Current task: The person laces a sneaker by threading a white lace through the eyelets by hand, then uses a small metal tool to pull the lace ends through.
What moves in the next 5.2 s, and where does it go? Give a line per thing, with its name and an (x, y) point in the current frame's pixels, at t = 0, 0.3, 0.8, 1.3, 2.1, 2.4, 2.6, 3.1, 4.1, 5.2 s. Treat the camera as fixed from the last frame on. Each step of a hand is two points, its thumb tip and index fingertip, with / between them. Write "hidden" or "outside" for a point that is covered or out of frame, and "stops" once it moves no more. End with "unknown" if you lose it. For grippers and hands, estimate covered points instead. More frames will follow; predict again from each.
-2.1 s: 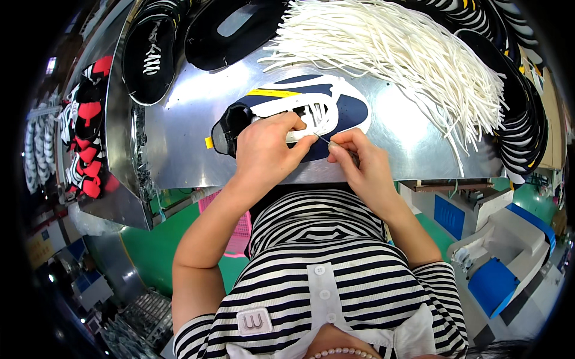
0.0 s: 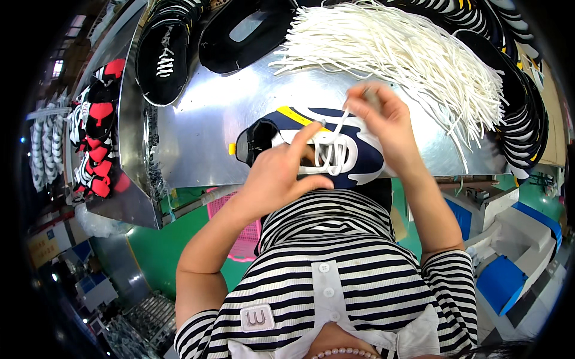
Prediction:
navy, white and yellow sneaker upper: (310, 146) (315, 150) (298, 147) (303, 144) (303, 140) (302, 139) (302, 137) (308, 137) (299, 145) (304, 158)
white shoelace: (333, 148) (372, 133) (320, 151) (327, 153) (321, 144) (317, 143) (308, 137) (312, 141) (309, 147) (328, 162)
small metal lacing hook tool: (372, 99) (481, 40) (340, 127) (352, 147) (344, 132) (351, 123) (324, 149) (321, 178) (336, 143) (350, 113)
left hand: (322, 177)/(313, 124) (322, 181)/(325, 123) (317, 144)/(308, 119) (314, 146)/(305, 120) (304, 140)/(291, 112) (300, 154)/(295, 124) (304, 145)/(295, 113) (304, 126)/(296, 105) (306, 168)/(296, 155) (305, 196)/(299, 183)
right hand: (350, 103)/(349, 92) (484, 32)/(483, 25) (321, 130)/(321, 119) (342, 149)/(346, 140) (334, 133)/(338, 124) (335, 123)/(335, 112) (324, 155)/(313, 142) (308, 187)/(303, 178) (319, 146)/(325, 132) (343, 118)/(347, 109)

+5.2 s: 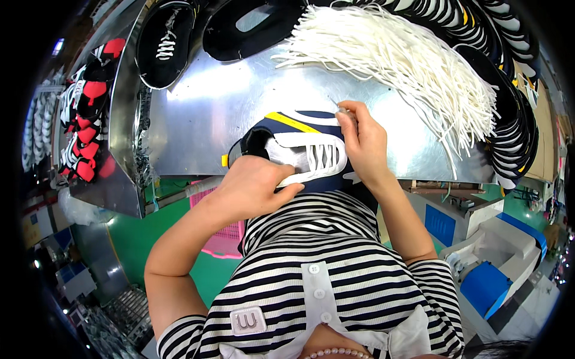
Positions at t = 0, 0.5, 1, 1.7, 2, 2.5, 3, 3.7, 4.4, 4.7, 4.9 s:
navy, white and yellow sneaker upper: (299, 151) (275, 150) (142, 77) (148, 52) stops
navy, white and yellow sneaker upper: (252, 25) (252, 25) (252, 25) (253, 21) (170, 47) (235, 147) (228, 133) (251, 115) (253, 115) (255, 133) (263, 133)
white shoelace: (322, 157) (301, 144) (141, 84) (143, 53) stops
white shoelace: hidden hidden hidden (329, 2) outside (312, 192) (259, 144) (291, 144) (283, 140) (290, 140) (294, 140)
small metal lacing hook tool: (345, 112) (320, 106) (346, 42) (344, 7) outside (315, 42) (271, 103) (304, 114) (294, 120) (311, 107) (319, 101)
left hand: (294, 192)/(289, 178) (253, 189)/(258, 168) (176, 45)/(161, 52) (214, 45)/(206, 44) (179, 64)/(158, 57) (215, 169)/(209, 164) (228, 99)/(255, 112) (272, 108)/(281, 110) (269, 114)/(278, 108) (286, 130)/(287, 112) (279, 134)/(277, 114)
right hand: (338, 116)/(342, 108) (311, 109)/(312, 102) (336, 43)/(338, 34) (334, 12)/(345, 9) outside (337, 138)/(339, 142) (258, 102)/(257, 106) (284, 114)/(284, 117) (297, 123)/(294, 116) (291, 124)/(298, 110) (287, 123)/(295, 105)

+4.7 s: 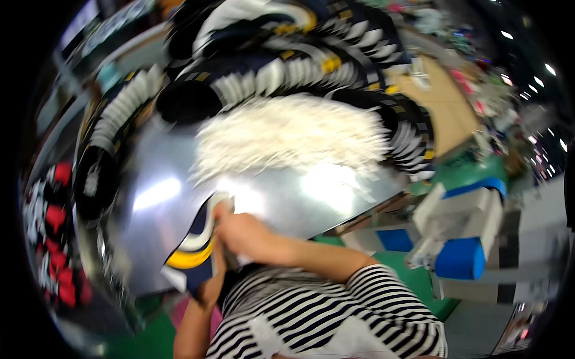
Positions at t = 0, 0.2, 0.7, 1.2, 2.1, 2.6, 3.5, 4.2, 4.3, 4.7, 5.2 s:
navy, white and yellow sneaker upper: (198, 247) (204, 246) (205, 232) (205, 212) (213, 232) (216, 224) (219, 228) (217, 227) (216, 228) (217, 228) (244, 228)
white shoelace: (225, 244) (227, 243) (235, 240) (240, 226) (242, 225) (243, 212) (224, 209) (243, 253) (242, 255) (242, 246) (154, 244)
small metal lacing hook tool: (229, 215) (233, 208) (246, 188) (258, 170) (259, 208) (253, 210) (241, 216) (270, 199) (269, 200) (270, 199) (298, 194)
left hand: (219, 238)/(214, 223) (216, 241)/(209, 226) (221, 234)/(223, 225) (220, 232)/(212, 223) (226, 242)/(219, 230) (235, 223)/(230, 221) (232, 235)/(235, 221) (238, 236)/(239, 237) (237, 236)/(238, 237) (226, 226)/(225, 224) (80, 258)/(79, 254)
right hand: (222, 230)/(224, 217) (219, 230)/(219, 214) (245, 220)/(246, 200) (246, 173)/(248, 166) (246, 221)/(246, 215) (250, 215)/(255, 204) (238, 223)/(244, 212) (247, 216)/(260, 189) (245, 218)/(259, 193) (247, 218)/(259, 195) (281, 213)/(285, 193)

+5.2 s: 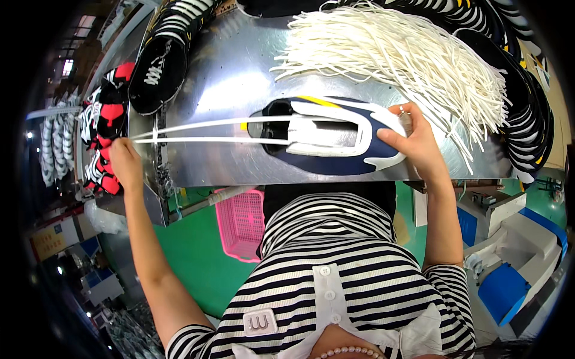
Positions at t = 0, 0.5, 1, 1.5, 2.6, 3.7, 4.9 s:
navy, white and yellow sneaker upper: (328, 136) (322, 121) (312, 129) (323, 127) (319, 131) (315, 134) (321, 141)
white shoelace: (220, 131) (345, 131) (342, 138) (340, 137) (338, 142) (341, 134) (337, 154)
small metal lacing hook tool: (403, 121) (398, 121) (361, 117) (352, 125) (361, 107) (362, 125) (368, 167)
left hand: (130, 141)/(130, 138) (328, 116)/(324, 110) (323, 117)/(329, 127) (333, 116)/(327, 113) (325, 130)/(325, 131) (322, 156)/(318, 154) (321, 170)/(320, 161)
right hand: (377, 134)/(388, 114) (380, 120)/(379, 111) (342, 121)/(352, 104) (337, 125)/(353, 106) (358, 106)/(357, 99) (360, 126)/(360, 116) (355, 171)/(368, 165)

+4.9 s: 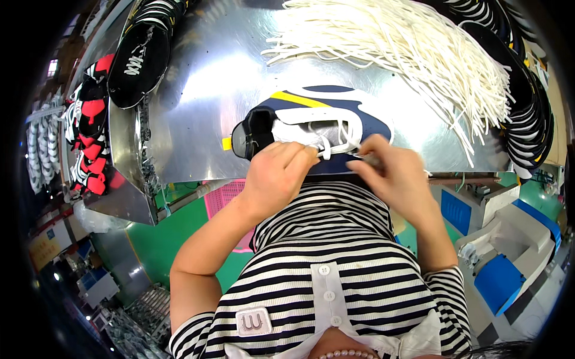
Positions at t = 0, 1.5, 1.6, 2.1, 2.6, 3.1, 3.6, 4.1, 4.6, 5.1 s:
navy, white and yellow sneaker upper: (314, 131) (299, 137) (300, 137) (303, 126) (312, 116) (317, 84) (320, 86) (321, 108) (317, 107) (315, 108)
white shoelace: (332, 145) (318, 143) (319, 143) (323, 131) (331, 123) (333, 102) (339, 127) (353, 102) (351, 100) (344, 102)
small metal lacing hook tool: (367, 159) (332, 131) (333, 131) (362, 136) (363, 133) (365, 130) (354, 191) (383, 105) (386, 96) (377, 99)
left hand: (315, 163)/(314, 154) (301, 136)/(291, 111) (303, 137)/(293, 111) (296, 121)/(286, 97) (312, 134)/(307, 122) (317, 128)/(313, 122) (314, 123)/(312, 105) (325, 124)/(328, 112) (337, 133)/(329, 114) (340, 128)/(326, 113)
right hand: (353, 163)/(367, 157) (326, 137)/(331, 126) (324, 135)/(330, 124) (346, 148)/(360, 133) (348, 171)/(350, 161) (341, 133)/(342, 126) (340, 198)/(336, 201) (365, 103)/(367, 98) (365, 92)/(366, 88) (357, 93)/(363, 86)

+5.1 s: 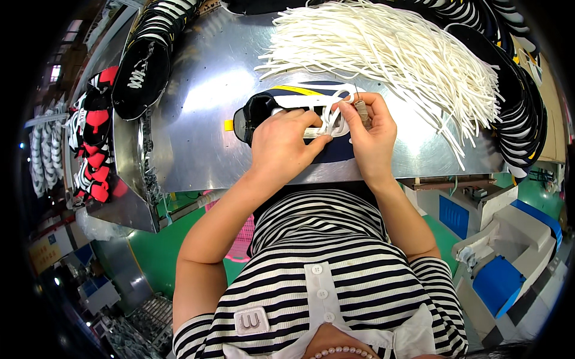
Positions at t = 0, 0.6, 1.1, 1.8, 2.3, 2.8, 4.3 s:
navy, white and yellow sneaker upper: (304, 122) (310, 121) (298, 126) (293, 136) (300, 137) (299, 140) (295, 142)
white shoelace: (331, 115) (330, 114) (314, 128) (306, 155) (320, 138) (317, 134) (314, 136)
small metal lacing hook tool: (361, 110) (349, 148) (322, 148) (312, 135) (397, 66) (380, 76) (325, 157)
left hand: (327, 140)/(314, 126) (325, 142)/(312, 131) (310, 156)/(305, 147) (297, 160)/(296, 155) (307, 167)/(302, 156) (305, 165)/(303, 124) (292, 143)/(289, 110)
right hand: (342, 106)/(348, 99) (343, 148)/(350, 146) (321, 148)/(331, 141) (312, 147)/(309, 135) (378, 75)/(377, 60) (351, 80)/(348, 78) (321, 159)/(323, 154)

